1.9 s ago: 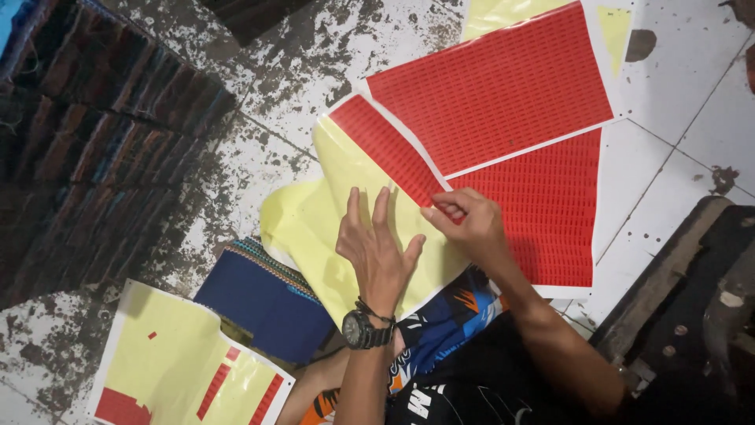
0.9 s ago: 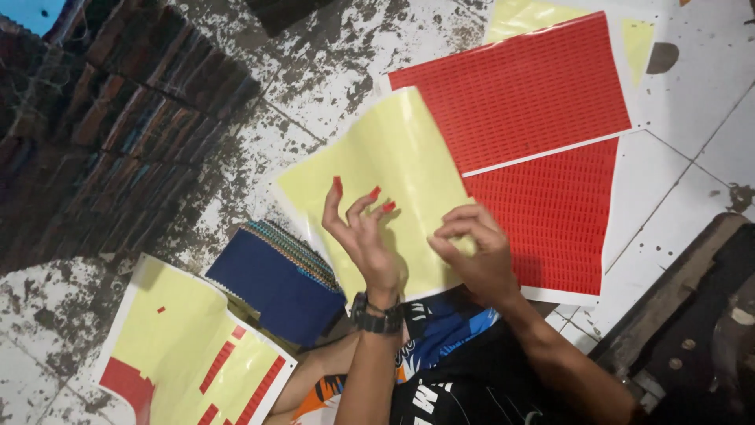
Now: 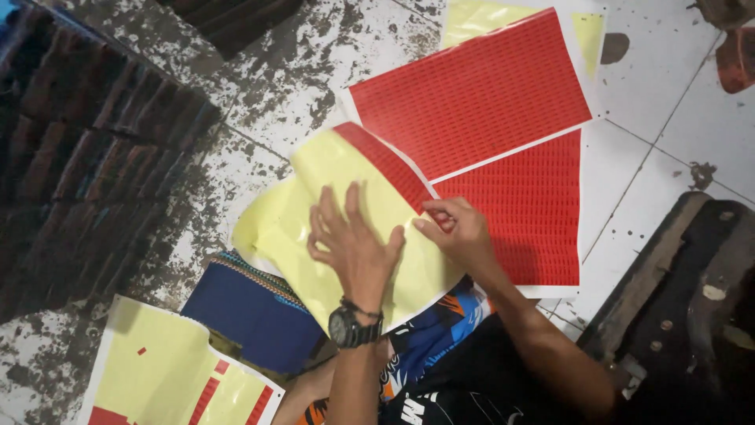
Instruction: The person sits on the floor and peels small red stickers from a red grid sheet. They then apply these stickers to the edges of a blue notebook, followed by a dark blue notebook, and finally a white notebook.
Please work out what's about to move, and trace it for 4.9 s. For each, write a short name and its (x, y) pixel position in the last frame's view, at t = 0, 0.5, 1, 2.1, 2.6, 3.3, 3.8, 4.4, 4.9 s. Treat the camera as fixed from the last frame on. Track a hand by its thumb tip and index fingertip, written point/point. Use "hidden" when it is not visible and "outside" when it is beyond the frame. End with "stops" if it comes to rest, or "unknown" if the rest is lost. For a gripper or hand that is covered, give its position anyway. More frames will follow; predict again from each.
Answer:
yellow backing sheet with a band of red stickers: (348, 230) (354, 228) (350, 230) (328, 223) stops
fabric swatch book with navy top page: (254, 313) (254, 313) (254, 313) (254, 313) (254, 313) (254, 313) (271, 307) (275, 301) (259, 316)
small red sticker: hidden hidden hidden hidden hidden (208, 327) (202, 301) (206, 291) (200, 301)
left hand: (400, 234)/(355, 184) (391, 248)/(341, 207) (352, 249)/(297, 233) (294, 266)/(293, 236) (256, 290)/(256, 260) (165, 355)/(206, 326) (221, 309)/(213, 307) (214, 314)/(199, 307) (188, 344)/(150, 343)
right hand: (416, 226)/(424, 205) (408, 228)/(413, 218) (398, 251)/(403, 241) (386, 278)/(390, 268) (328, 324)/(331, 316) (217, 323)/(214, 318) (210, 297)/(210, 296) (223, 285)/(226, 268) (202, 286)/(207, 287)

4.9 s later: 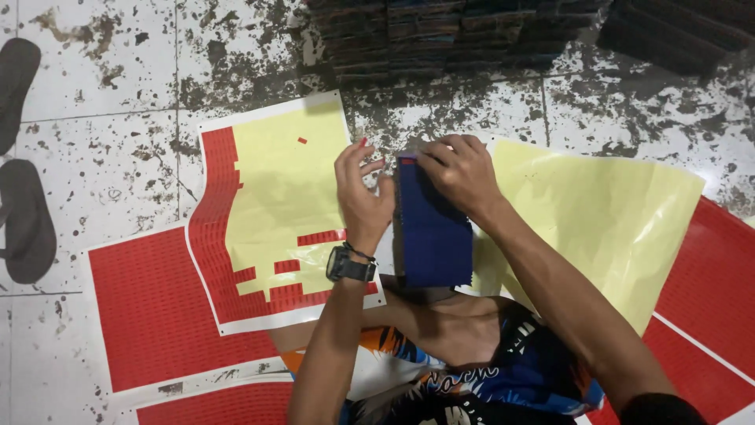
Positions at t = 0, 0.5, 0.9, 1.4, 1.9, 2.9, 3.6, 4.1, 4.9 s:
small red sticker: hidden (400, 172) (403, 176) (412, 159) (408, 164) hidden hidden hidden hidden
left hand: (381, 179)/(373, 149) (386, 178)/(381, 145) (394, 178)/(388, 143) (390, 179)/(387, 141) (399, 178)/(397, 167) (387, 178)/(386, 145) (404, 181)/(402, 175) (400, 182)/(403, 165) (375, 175)/(373, 146)
right hand: (424, 155)/(423, 160) (413, 174)/(409, 168) (416, 171)/(414, 162) (419, 163)/(417, 162) (420, 167)/(416, 168) (418, 179)/(415, 170) (415, 165)/(419, 167) (415, 166)/(423, 164) (422, 199)/(428, 195)

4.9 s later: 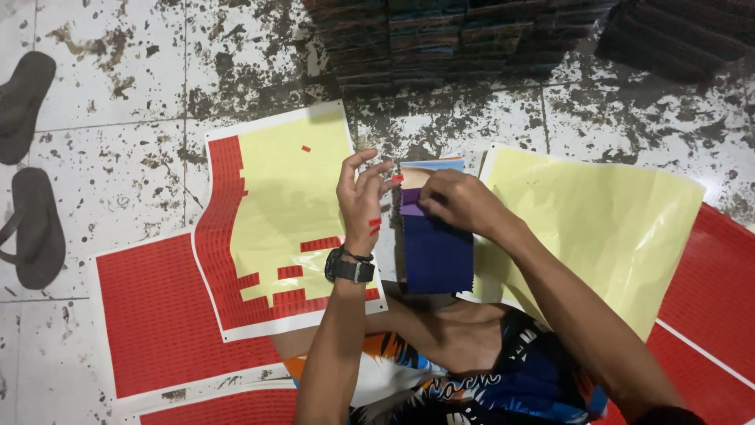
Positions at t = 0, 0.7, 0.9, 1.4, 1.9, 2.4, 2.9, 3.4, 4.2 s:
small red sticker: (396, 179) (411, 184) (412, 186) (411, 176) (407, 172) (407, 173) hidden hidden hidden
small red sticker: hidden hidden hidden hidden hidden hidden (404, 211) (407, 200) (411, 183)
left hand: (377, 181)/(375, 153) (391, 181)/(393, 158) (393, 183)/(396, 160) (405, 189)/(405, 182) (404, 195)/(408, 176) (396, 183)/(399, 168) (385, 156)/(400, 148) (384, 157)/(384, 154) (387, 170)/(384, 160)
right hand: (423, 206)/(429, 202) (419, 189)/(416, 184) (420, 189)/(418, 188) (422, 182)/(420, 181) (415, 174)/(421, 175) (428, 167)/(430, 171) (410, 211)/(406, 206) (410, 209)/(405, 200) (416, 185)/(415, 185)

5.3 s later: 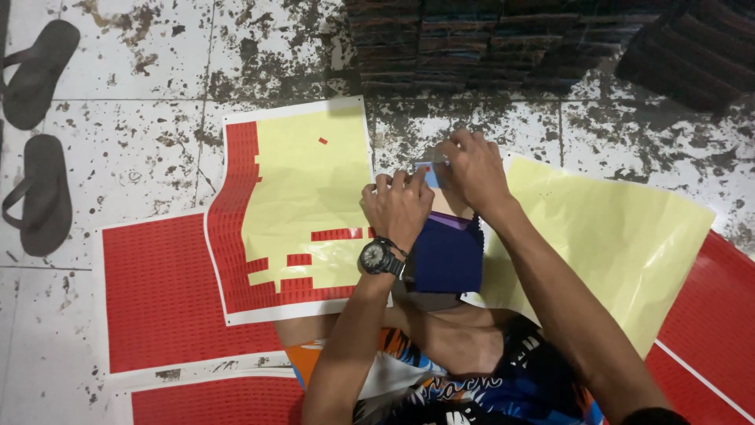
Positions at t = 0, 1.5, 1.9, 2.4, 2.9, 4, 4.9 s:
left hand: (421, 184)/(422, 171) (416, 177)/(418, 172) (419, 187)/(418, 177) (417, 191)/(423, 172) (411, 181)/(416, 160) (409, 157)/(422, 165) (431, 198)/(439, 183)
right hand: (446, 165)/(445, 155) (444, 183)/(437, 182) (434, 176)/(429, 175) (448, 171)/(443, 161) (447, 169)/(452, 177) (440, 192)/(441, 165) (446, 308)/(448, 284)

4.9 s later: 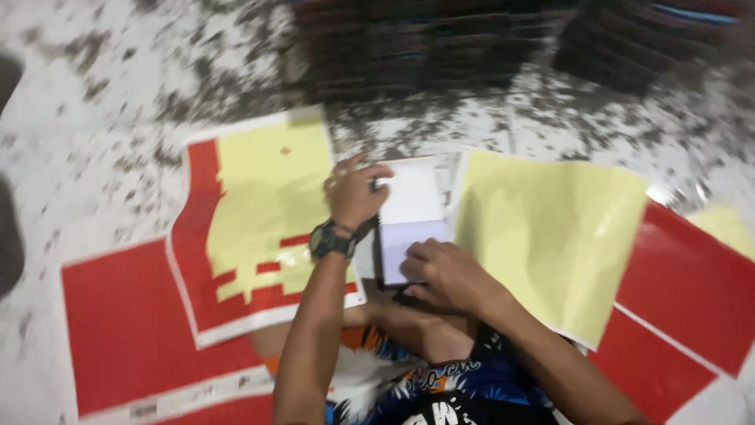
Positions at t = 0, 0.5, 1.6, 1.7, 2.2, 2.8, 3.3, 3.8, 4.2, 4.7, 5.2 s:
yellow backing sheet with a band of red stickers: (545, 236) (545, 236) (564, 241) (563, 241) (567, 241) (548, 231) (552, 233) (545, 233) (556, 234) (554, 239) (538, 246)
fabric swatch book with navy top page: (413, 222) (363, 213) stops
left hand: (383, 190)/(389, 175) (556, 239)/(574, 230) (588, 285)/(605, 251) (585, 286)/(599, 252) (607, 265)/(599, 266) (568, 277)/(604, 255) (597, 257)/(582, 223) (582, 269)/(640, 239) (608, 255)/(599, 199) (607, 262)/(611, 204) (572, 270)/(586, 228)
right hand: (409, 293)/(408, 270) (541, 280)/(567, 262) (577, 270)/(588, 265) (576, 268)/(589, 267) (581, 289)/(596, 265) (581, 265)/(588, 264) (589, 269)/(598, 263) (575, 261)/(583, 258) (589, 275)/(596, 252) (587, 280)/(592, 256) (573, 264)/(586, 261)

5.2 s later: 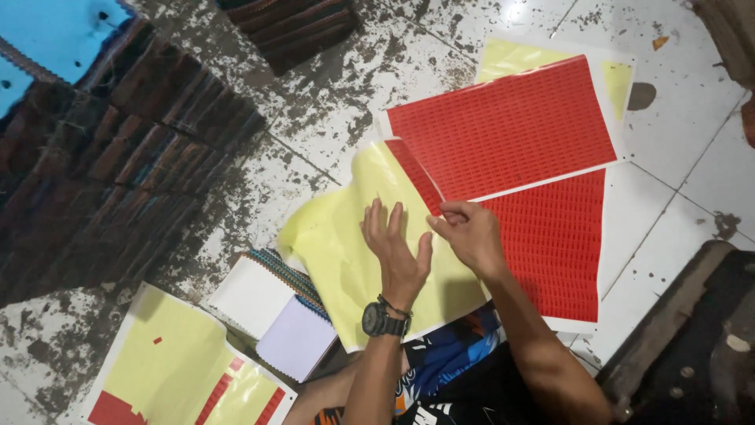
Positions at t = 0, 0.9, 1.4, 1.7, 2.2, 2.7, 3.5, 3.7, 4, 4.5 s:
yellow backing sheet with a band of red stickers: (383, 246) (381, 245) (381, 242) (382, 239) (374, 215) (382, 238) (383, 252) (383, 254) (366, 253) (366, 253)
left hand: (429, 233)/(400, 203) (428, 232)/(411, 169) (437, 224)/(406, 179) (424, 229)/(391, 177) (414, 200)/(367, 172) (413, 256)/(376, 211) (395, 273)/(355, 230) (396, 273)/(357, 230) (334, 258)/(294, 242) (194, 336)/(223, 296)
right hand: (429, 224)/(441, 206) (440, 218)/(440, 213) (439, 221)/(439, 214) (457, 210)/(453, 202) (449, 207)/(462, 188) (428, 208)/(435, 198) (413, 219)/(423, 212) (415, 218)/(420, 218) (384, 266)/(389, 255) (280, 299)/(274, 281)

